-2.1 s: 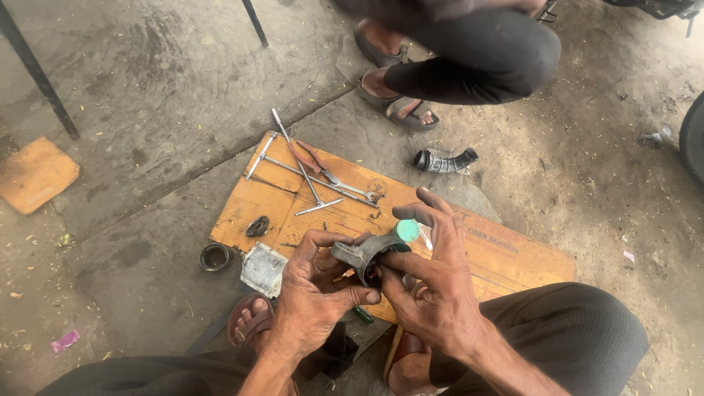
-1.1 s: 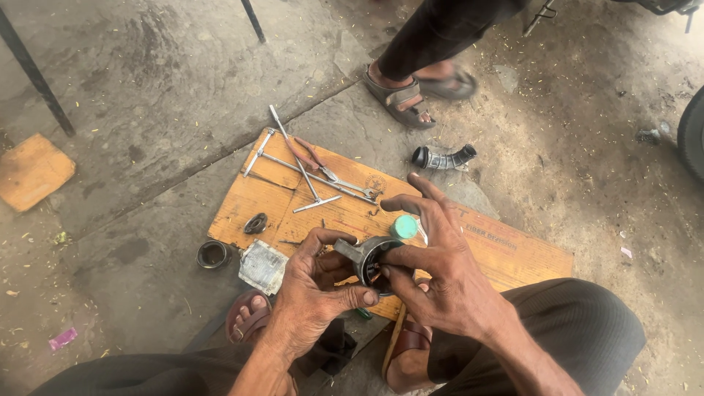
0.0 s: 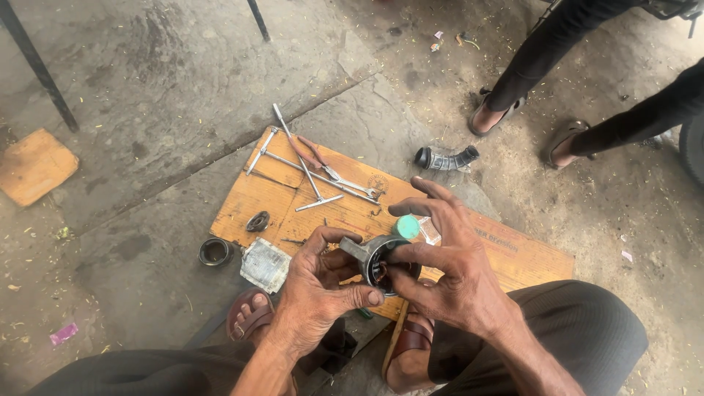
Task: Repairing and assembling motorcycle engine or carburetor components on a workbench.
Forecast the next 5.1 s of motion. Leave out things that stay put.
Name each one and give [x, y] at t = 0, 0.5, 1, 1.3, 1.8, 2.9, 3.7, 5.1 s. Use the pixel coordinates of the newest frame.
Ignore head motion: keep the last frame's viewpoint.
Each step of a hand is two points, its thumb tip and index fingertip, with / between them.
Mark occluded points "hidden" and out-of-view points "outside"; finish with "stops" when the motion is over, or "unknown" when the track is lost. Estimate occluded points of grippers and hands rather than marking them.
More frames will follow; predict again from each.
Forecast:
round metal starter motor housing: [383, 262] [380, 258] [379, 251] [378, 250] [379, 251] [291, 222] [298, 236] [335, 256]
left hand: [382, 297]/[362, 241] [381, 295]/[357, 239] [376, 286]/[351, 233] [373, 281]/[350, 229] [377, 284]/[355, 229] [234, 205]/[267, 184] [236, 208]/[284, 202] [305, 216]/[336, 223]
right hand: [399, 279]/[392, 263] [398, 277]/[393, 262] [401, 274]/[401, 252] [410, 256]/[405, 244] [393, 276]/[384, 258] [405, 232]/[402, 225] [349, 214]/[347, 207] [359, 264]/[352, 250]

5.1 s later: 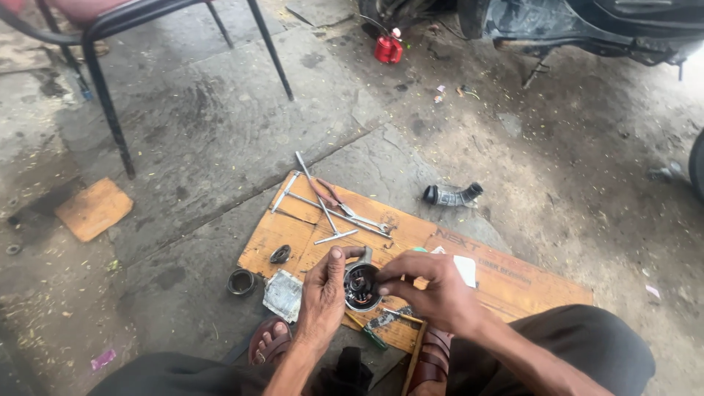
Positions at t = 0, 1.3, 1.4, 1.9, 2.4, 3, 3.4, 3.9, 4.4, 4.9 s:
round metal starter motor housing: [362, 285] [367, 294] [366, 294] [364, 292] [365, 292] [377, 283] [408, 265] [391, 278] stops
left hand: [337, 248]/[362, 256] [344, 254]/[367, 263] [343, 254]/[369, 263] [332, 253]/[365, 262] [336, 253]/[367, 263] [360, 274]/[354, 246] [402, 316]/[396, 271] [380, 296]/[390, 270] [370, 301]/[388, 274] [372, 303]/[389, 276]
right hand: [384, 292]/[377, 279] [375, 305]/[369, 293] [379, 306]/[368, 295] [382, 305]/[365, 290] [380, 311]/[366, 297] [384, 321]/[383, 288] [409, 301]/[413, 269] [404, 314]/[397, 284] [415, 299]/[402, 283] [410, 300]/[407, 284]

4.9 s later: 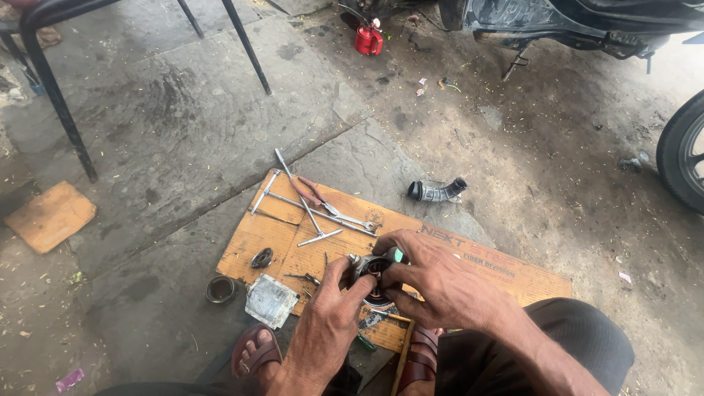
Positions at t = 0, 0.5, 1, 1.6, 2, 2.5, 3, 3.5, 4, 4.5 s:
right hand: [392, 300]/[388, 284] [387, 301]/[378, 288] [387, 290]/[383, 274] [390, 297]/[376, 277] [387, 292]/[382, 274] [384, 291]/[379, 278] [384, 292]/[376, 279] [387, 293]/[378, 281] [393, 297]/[378, 284] [395, 324]/[375, 288]

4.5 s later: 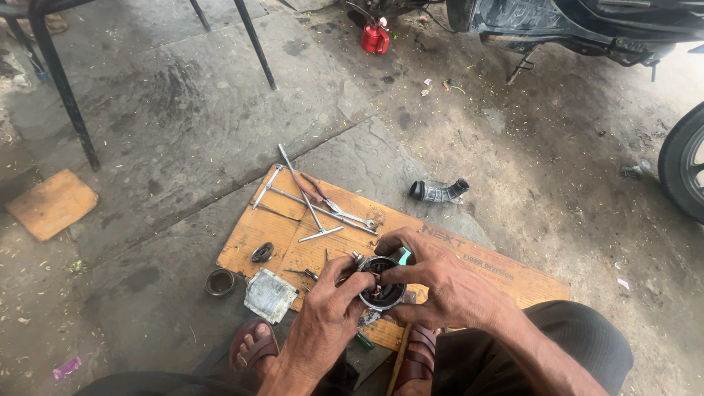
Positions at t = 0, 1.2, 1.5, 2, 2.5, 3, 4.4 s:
left hand: [364, 302]/[372, 280] [373, 304]/[371, 286] [366, 292]/[365, 286] [365, 294]/[365, 291] [364, 294]/[365, 288] [361, 295]/[361, 291] [369, 301]/[367, 294]
right hand: [397, 320]/[377, 284] [392, 317]/[378, 281] [387, 320]/[373, 285] [388, 319]/[376, 288] [383, 318]/[374, 289] [381, 319]/[371, 289] [387, 323]/[373, 289]

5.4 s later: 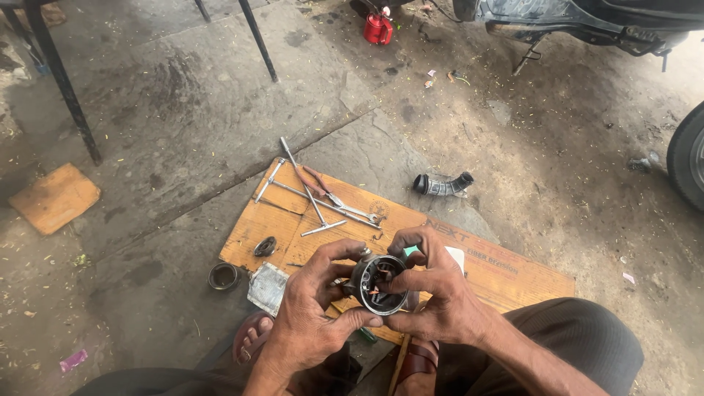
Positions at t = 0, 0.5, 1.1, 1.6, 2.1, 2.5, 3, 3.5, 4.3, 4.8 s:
round metal starter motor housing: [381, 284] [380, 283] [371, 294] [376, 291] [378, 290] [375, 291] [375, 290] [369, 291] [372, 293] [377, 299]
left hand: [382, 318]/[362, 249] [376, 313]/[357, 256] [350, 319]/[349, 268] [356, 310]/[353, 265] [355, 307]/[353, 262] [353, 306]/[351, 264] [357, 308]/[352, 264] [366, 311]/[354, 265] [369, 316]/[356, 269] [376, 324]/[365, 274]
right hand: [386, 319]/[386, 292] [389, 319]/[384, 285] [387, 331]/[384, 296] [390, 326]/[392, 292] [391, 323]/[396, 293] [390, 328]/[390, 294] [388, 327]/[388, 295] [406, 310]/[390, 298] [398, 307]/[394, 292] [407, 316]/[407, 303]

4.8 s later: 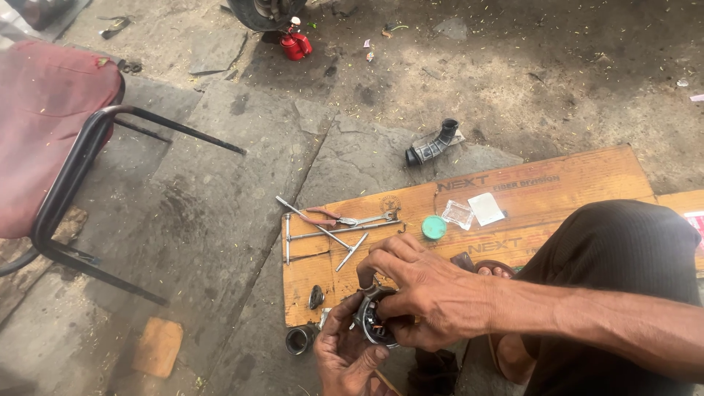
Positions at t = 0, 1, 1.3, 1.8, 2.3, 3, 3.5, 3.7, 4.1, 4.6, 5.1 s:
round metal starter motor housing: [381, 317] [376, 315] [375, 314] [376, 316] [381, 317] [370, 305] [368, 303] stops
left hand: [385, 344]/[363, 297] [377, 339]/[358, 296] [374, 341]/[353, 296] [375, 343]/[354, 298] [382, 345]/[361, 297] [376, 330]/[349, 289] [376, 329]/[348, 289] [377, 328]/[350, 289] [376, 329]/[350, 289] [365, 328]/[342, 288] [366, 328]/[339, 290]
right hand: [398, 331]/[392, 319] [391, 330]/[376, 320] [382, 330]/[371, 318] [390, 329]/[373, 324] [395, 333]/[376, 323] [384, 320]/[365, 308] [380, 318]/[365, 304] [380, 318]/[370, 303] [380, 318]/[366, 302] [408, 335]/[365, 301] [387, 332]/[364, 302]

